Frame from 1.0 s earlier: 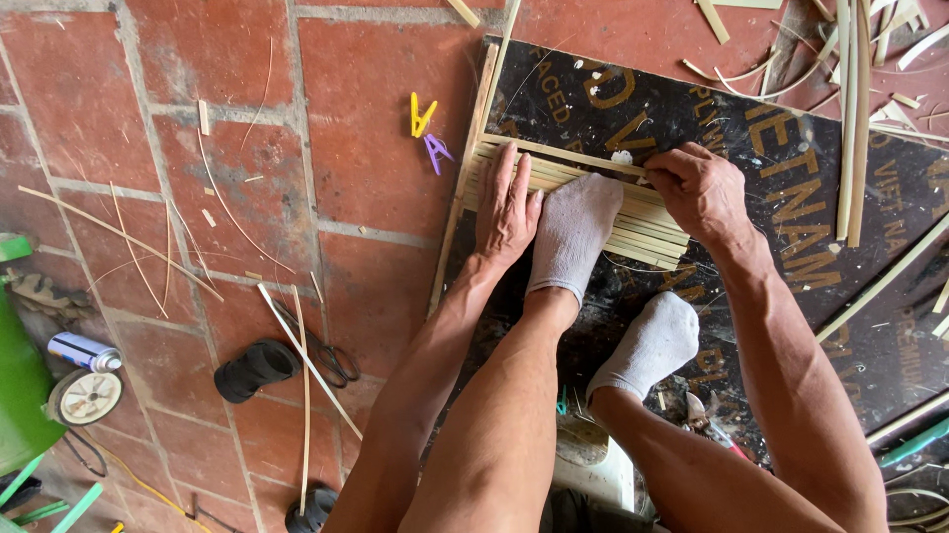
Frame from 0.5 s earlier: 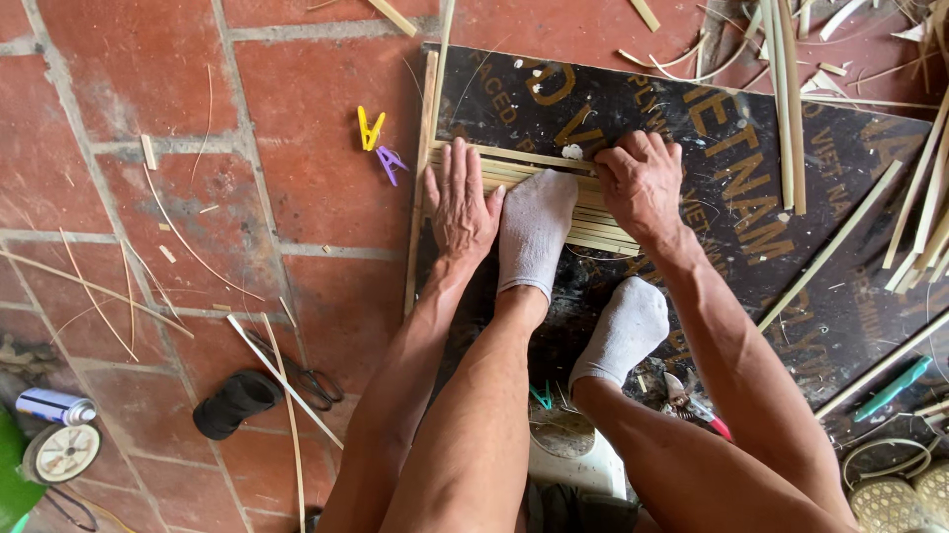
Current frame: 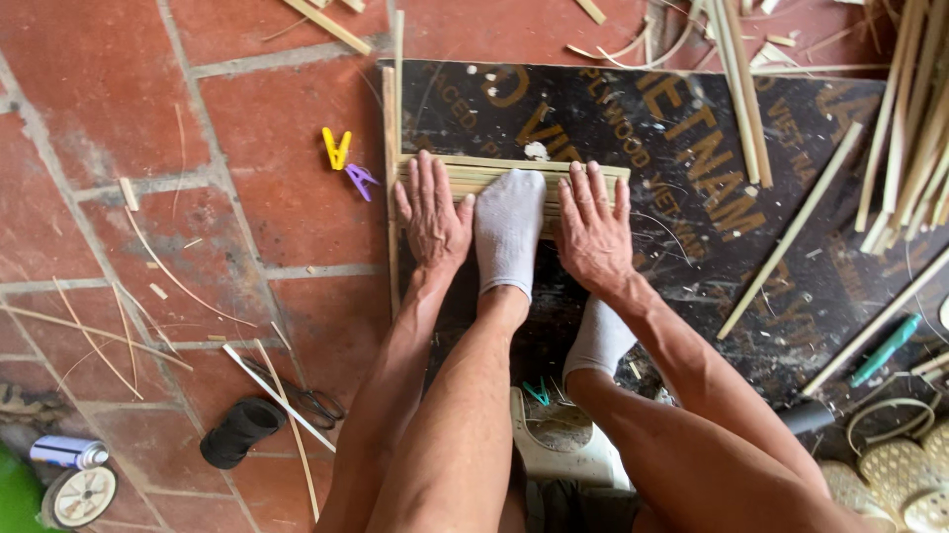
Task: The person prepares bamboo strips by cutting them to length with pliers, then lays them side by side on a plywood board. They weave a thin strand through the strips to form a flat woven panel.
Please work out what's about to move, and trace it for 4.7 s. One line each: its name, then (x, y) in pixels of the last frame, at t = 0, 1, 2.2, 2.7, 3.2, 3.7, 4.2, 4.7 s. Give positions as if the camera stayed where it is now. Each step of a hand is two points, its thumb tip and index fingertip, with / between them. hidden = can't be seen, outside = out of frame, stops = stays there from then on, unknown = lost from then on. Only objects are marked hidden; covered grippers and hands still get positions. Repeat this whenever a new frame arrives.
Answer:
tan bamboo strip: (749, 80) (749, 80) (727, 69) (526, 83) (497, 126) (500, 129) (498, 151) (512, 151)
left hand: (473, 195)/(435, 156) (457, 186)/(418, 144) (458, 201)/(421, 163) (474, 184)/(445, 146) (481, 183)/(444, 147) (482, 178)/(438, 137) (476, 186)/(433, 148) (471, 191)/(429, 153)
right hand: (556, 219)/(563, 172) (538, 216)/(551, 168) (739, 145)/(756, 149) (643, 128)/(635, 122) (581, 113)/(571, 108) (578, 124)/(572, 119) (568, 155)/(571, 147) (676, 121)/(674, 122)

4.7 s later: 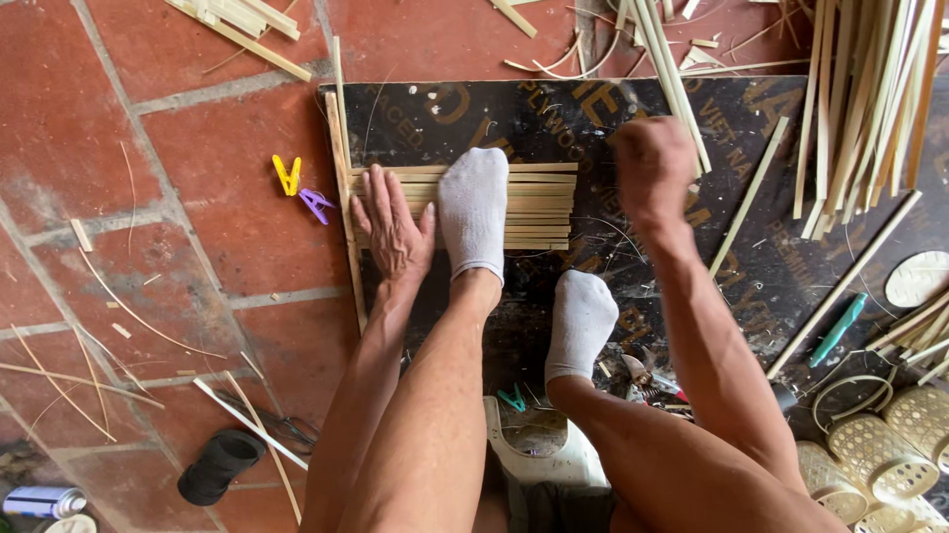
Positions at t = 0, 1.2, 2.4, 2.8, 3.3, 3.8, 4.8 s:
flat bamboo strip: (676, 77) (464, 123) (463, 159) (464, 163) (467, 157) (467, 157) hidden
flat bamboo strip: hidden hidden (659, 69) (659, 69) (659, 69) (628, 39) (440, 139)
left hand: (432, 203)/(387, 170) (437, 182)/(393, 149) (437, 192)/(390, 156) (434, 193)/(385, 159) (432, 190)/(389, 156) (436, 184)/(390, 149) (443, 186)/(400, 147)
right hand: (619, 124)/(616, 126) (572, 129)/(562, 118) (529, 157)/(526, 147) (522, 165)/(519, 155) (693, 134)/(700, 130) (692, 133)/(687, 132) (534, 127)/(523, 125)

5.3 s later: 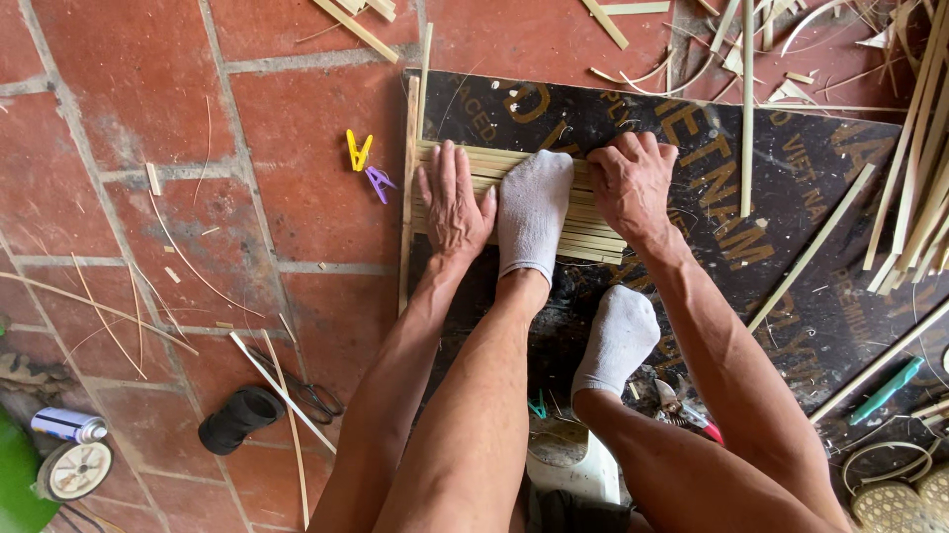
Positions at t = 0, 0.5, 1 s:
flat bamboo strip: (747, 104) (740, 101) (712, 81)
right hand: (587, 160)/(589, 156) (729, 154)/(759, 147) (750, 176)/(761, 178)

